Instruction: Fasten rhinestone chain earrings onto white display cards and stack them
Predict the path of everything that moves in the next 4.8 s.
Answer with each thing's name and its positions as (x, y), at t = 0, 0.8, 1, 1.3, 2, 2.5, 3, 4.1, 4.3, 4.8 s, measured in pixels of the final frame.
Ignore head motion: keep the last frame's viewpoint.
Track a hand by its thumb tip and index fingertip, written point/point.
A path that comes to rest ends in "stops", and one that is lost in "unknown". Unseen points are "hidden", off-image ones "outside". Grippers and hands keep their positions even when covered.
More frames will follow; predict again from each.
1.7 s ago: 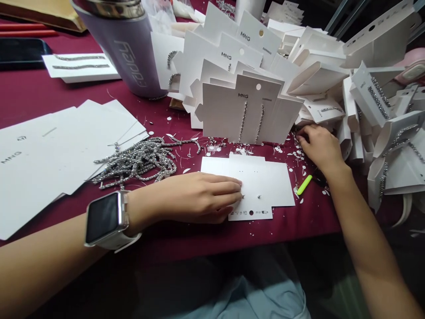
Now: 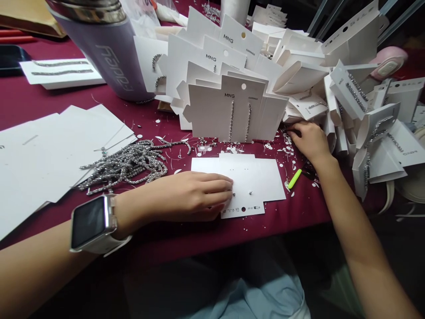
tiny metal earring fastener: hidden hidden hidden (308, 124) (234, 193) stops
left hand: (223, 206)/(234, 199) (222, 206)/(232, 201) (223, 206)/(233, 200) (223, 204)/(233, 198) (222, 204)/(227, 207) (220, 206)/(227, 209) (220, 206)/(227, 210) (221, 205)/(228, 212) (221, 205)/(227, 213) (224, 207)/(227, 209)
right hand: (291, 133)/(288, 130) (290, 133)/(282, 128) (295, 133)/(288, 127) (312, 125)/(307, 122) (239, 193)/(245, 197) (239, 193)/(243, 198) (241, 190)/(242, 198) (250, 187)/(243, 200) (242, 189)/(240, 202) (242, 192)/(240, 203)

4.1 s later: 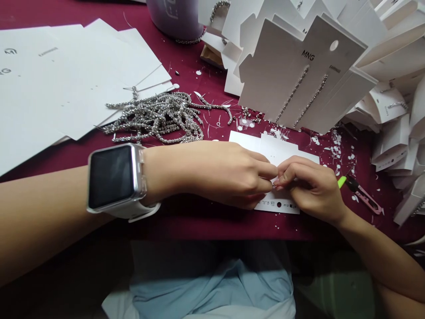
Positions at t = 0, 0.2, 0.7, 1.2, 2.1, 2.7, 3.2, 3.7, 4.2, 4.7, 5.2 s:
left hand: (260, 193)/(263, 201) (260, 193)/(260, 202) (264, 195)/(260, 198) (264, 196)/(258, 198) (263, 192)/(266, 199) (282, 183)/(272, 190) (280, 183)/(274, 192) (280, 184)/(272, 193) (279, 185)/(270, 194) stops
right hand: (291, 181)/(286, 193) (284, 181)/(282, 195) (282, 184)/(281, 197) (284, 184)/(278, 197) (288, 181)/(289, 187) (279, 183)/(280, 191) (277, 185)/(279, 194) stops

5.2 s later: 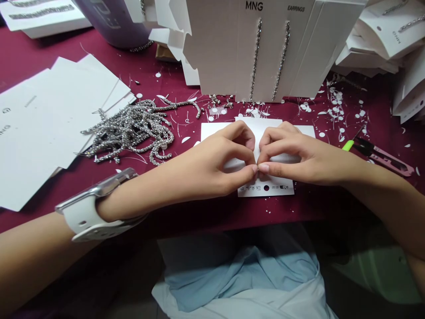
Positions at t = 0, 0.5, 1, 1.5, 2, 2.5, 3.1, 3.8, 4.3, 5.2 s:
left hand: (258, 171)/(254, 181) (259, 169)/(253, 179) (260, 168)/(255, 179) (258, 169)/(255, 179) (260, 170)/(257, 179) (255, 155)/(251, 170) (244, 174)/(253, 170) (243, 178)/(252, 171) (249, 169)/(252, 164) (248, 173)/(255, 168)
right hand: (257, 170)/(261, 179) (257, 168)/(261, 178) (257, 169)/(262, 179) (258, 169)/(266, 178) (256, 169)/(265, 178) (261, 161)/(265, 169) (381, 33)/(346, 94) (352, 78)/(340, 94) (363, 94)/(352, 93) (387, 96)/(361, 94)

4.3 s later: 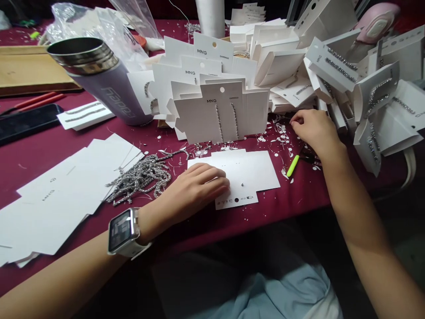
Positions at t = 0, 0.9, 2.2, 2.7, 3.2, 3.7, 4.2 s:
left hand: (225, 189)/(228, 186) (222, 192)/(229, 188) (224, 196)/(228, 191) (224, 196)/(228, 191) (224, 196)/(228, 191) (230, 203)/(239, 196) (229, 207)/(241, 200)
right hand: (296, 124)/(291, 124) (310, 123)/(298, 123) (295, 123)/(285, 123) (286, 125)/(283, 125) (289, 121)/(285, 122) (287, 119)/(283, 119) (259, 150)/(262, 150)

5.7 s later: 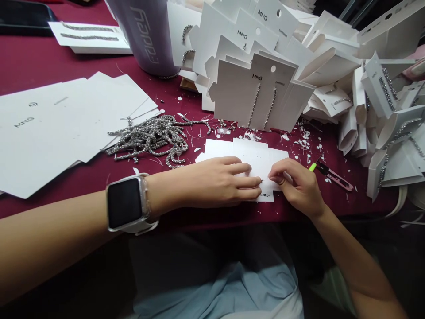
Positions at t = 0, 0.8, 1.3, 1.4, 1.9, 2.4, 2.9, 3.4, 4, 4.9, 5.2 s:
right hand: (274, 174)/(272, 180) (273, 176)/(269, 183) (277, 176)/(270, 185) (277, 176)/(269, 185) (278, 177)/(269, 185) (278, 177)/(270, 185) (278, 177)/(270, 185) (277, 175)/(270, 186) (278, 177)/(269, 186) (277, 178)/(268, 188) (270, 182)/(271, 179)

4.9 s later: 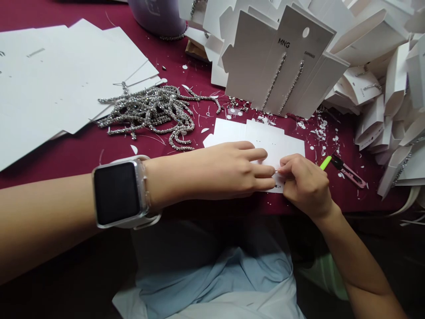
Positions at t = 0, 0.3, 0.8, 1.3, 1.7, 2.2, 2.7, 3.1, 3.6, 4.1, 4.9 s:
left hand: (259, 181)/(265, 186) (260, 183)/(265, 185) (280, 168)/(270, 169) (282, 170)/(267, 172) stops
right hand: (291, 169)/(282, 179) (284, 173)/(285, 169) (281, 169)/(281, 180) (280, 168)/(282, 182) (279, 168)/(283, 182) (279, 169)/(280, 179) (280, 169)/(284, 180) (279, 169)/(282, 179) stops

